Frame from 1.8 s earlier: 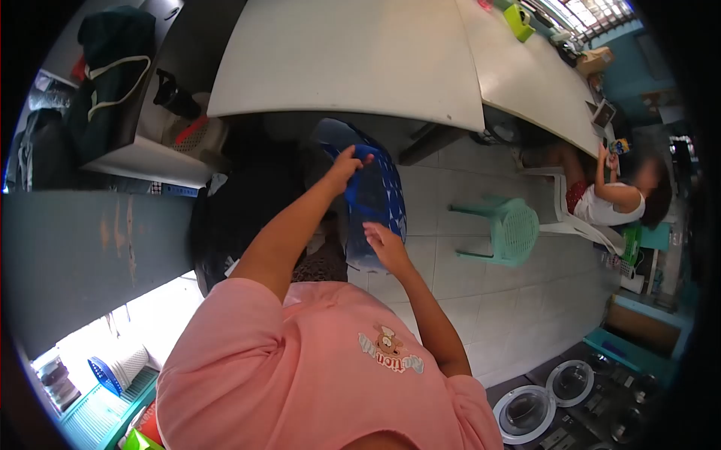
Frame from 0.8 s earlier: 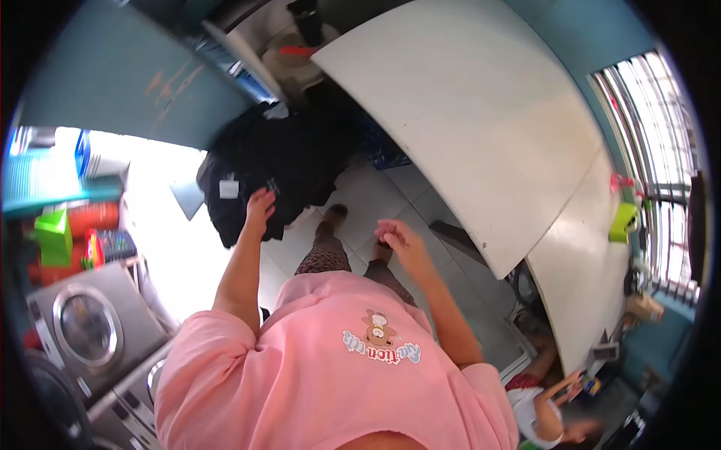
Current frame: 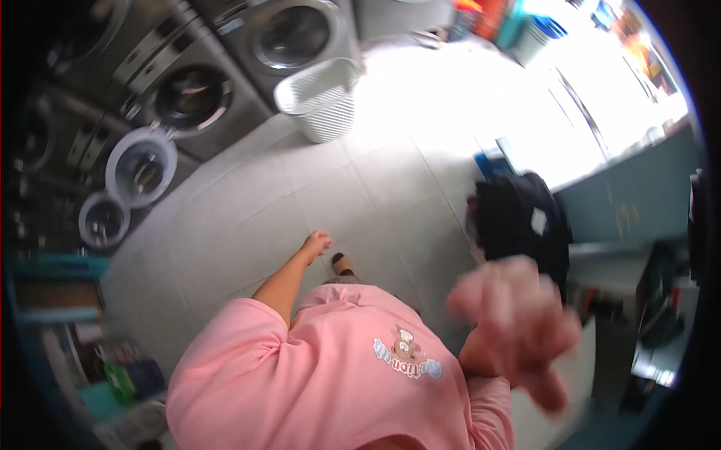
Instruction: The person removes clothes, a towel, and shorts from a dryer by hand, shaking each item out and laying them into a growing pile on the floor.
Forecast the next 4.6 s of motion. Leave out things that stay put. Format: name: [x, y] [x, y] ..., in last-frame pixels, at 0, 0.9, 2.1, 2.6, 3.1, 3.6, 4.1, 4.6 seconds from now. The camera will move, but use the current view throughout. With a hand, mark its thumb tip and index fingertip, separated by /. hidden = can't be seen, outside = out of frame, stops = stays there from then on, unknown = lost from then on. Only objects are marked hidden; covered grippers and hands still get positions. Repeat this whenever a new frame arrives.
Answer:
left hand: [328, 240]/[329, 234] [63, 111]/[63, 65] unknown
right hand: [552, 369]/[547, 323] [350, 110]/[349, 111] unknown

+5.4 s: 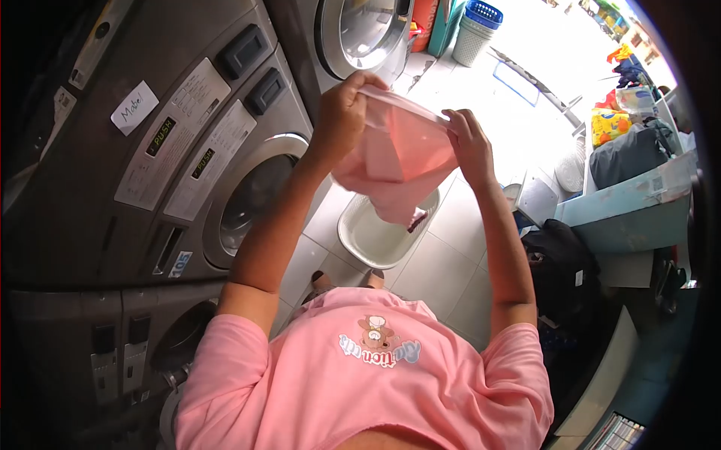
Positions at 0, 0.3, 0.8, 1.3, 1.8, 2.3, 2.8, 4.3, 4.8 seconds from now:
light pink T-shirt with dark trim: [394, 155] [355, 156] [456, 67] [400, 225] [415, 152] [411, 210] [412, 193] [401, 198] [401, 198]
left hand: [361, 92]/[380, 86] [292, 84]/[314, 71] [217, 47]/[213, 30] [281, 152]/[297, 144] [328, 103]/[344, 98] [340, 203]/[351, 202] [343, 188]/[355, 186] [381, 284]/[377, 280] [293, 302]/[290, 300]
right hand: [450, 130]/[449, 113] [434, 193]/[437, 185] [545, 136]/[550, 119] [519, 191]/[518, 189] [529, 177]/[528, 174] [492, 235]/[490, 230] [499, 157]/[494, 153] [386, 70]/[376, 68] unknown

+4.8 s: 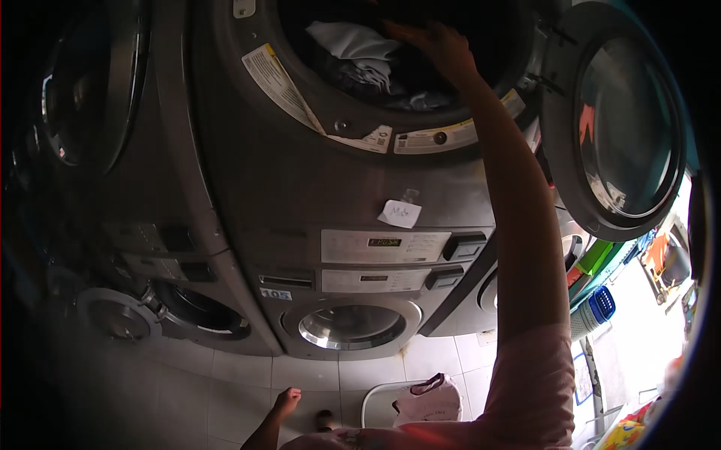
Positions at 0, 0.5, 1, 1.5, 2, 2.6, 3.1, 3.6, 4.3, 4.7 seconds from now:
orange T-shirt: [406, 32] [460, 31] [537, 345] [517, 409] [497, 385] [463, 373] [405, 416] stops
black shorts: hidden hidden hidden hidden hidden hidden hidden hidden [551, 92] [521, 353]
left hand: [301, 396]/[299, 393] [347, 339]/[349, 324] [523, 358]/[519, 325] [501, 396]/[500, 394] [475, 335]/[473, 339] [466, 395]/[460, 389] [365, 449]/[362, 446] [358, 397]/[356, 393] [397, 319]/[399, 299] [478, 311]/[497, 301]
right hand: [419, 40]/[428, 31] outside [619, 286]/[608, 276] [586, 373]/[582, 372] [571, 357]/[570, 349] [505, 408]/[502, 403] outside [477, 184]/[483, 167] [630, 93]/[632, 76] [592, 296]/[589, 277]

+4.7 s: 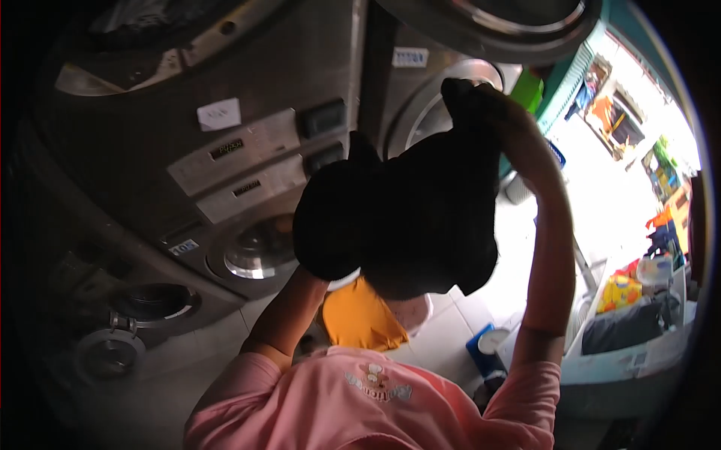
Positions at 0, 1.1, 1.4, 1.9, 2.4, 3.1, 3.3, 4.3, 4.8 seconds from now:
black shorts: [406, 214] [377, 245] [369, 294] [357, 280] [360, 320] [324, 302] [345, 334] [369, 314] [367, 318]
left hand: [338, 179]/[346, 158] [402, 239]/[403, 215] [375, 280]/[372, 260] [350, 235]/[363, 236] [342, 277]/[350, 286] [365, 282]/[372, 285] [371, 282]/[366, 281] [335, 310]/[340, 278] [380, 326]/[368, 318]
right hand: [483, 114]/[471, 92] [386, 278]/[385, 261] [388, 262]/[371, 260] [417, 267]/[396, 259] [402, 280]/[379, 280] [408, 287]/[389, 278] [403, 302]/[398, 289] [381, 323]/[385, 301] [438, 337]/[444, 326]

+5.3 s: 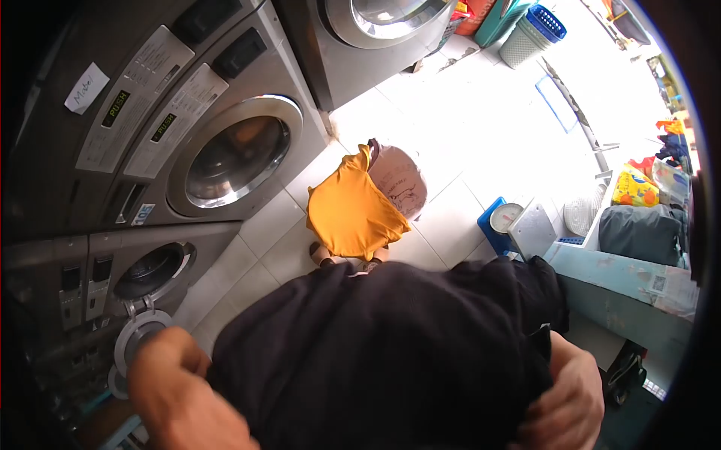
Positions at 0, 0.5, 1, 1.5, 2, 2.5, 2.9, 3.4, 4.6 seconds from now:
black shorts: [377, 354] [402, 204] [395, 170] stops
long black pants: hidden hidden hidden hidden hidden hidden [221, 73] [232, 254] [208, 348]
left hand: outside [317, 153]/[324, 142] [368, 223]/[370, 207] [282, 237]/[279, 227] [215, 245]/[215, 238] [114, 192]/[134, 142] [109, 183]/[136, 105] [154, 251]/[148, 226] [203, 358]/[193, 333]
right hand: outside [523, 186]/[520, 165] [454, 204]/[455, 192] [165, 25]/[147, 19] unknown

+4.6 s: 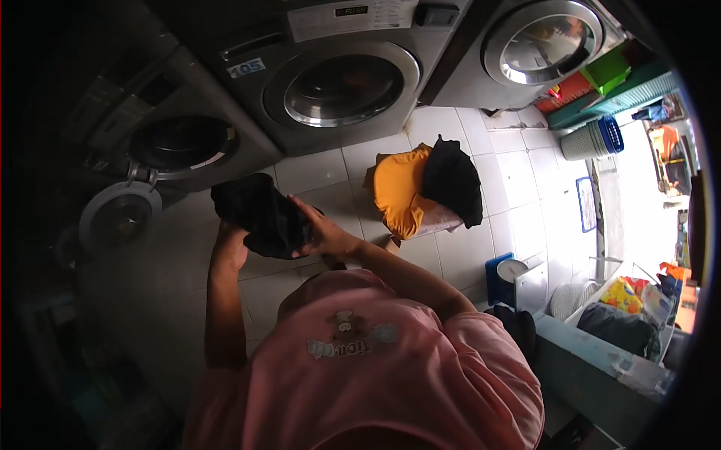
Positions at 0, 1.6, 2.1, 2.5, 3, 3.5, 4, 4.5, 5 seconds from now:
long black pants: [265, 216] [445, 97] [436, 139] [431, 160] [426, 179] [419, 180] stops
left hand: [259, 219]/[255, 191] [481, 30]/[474, 11] unknown
right hand: [296, 247]/[290, 203] [540, 118]/[578, 55] unknown

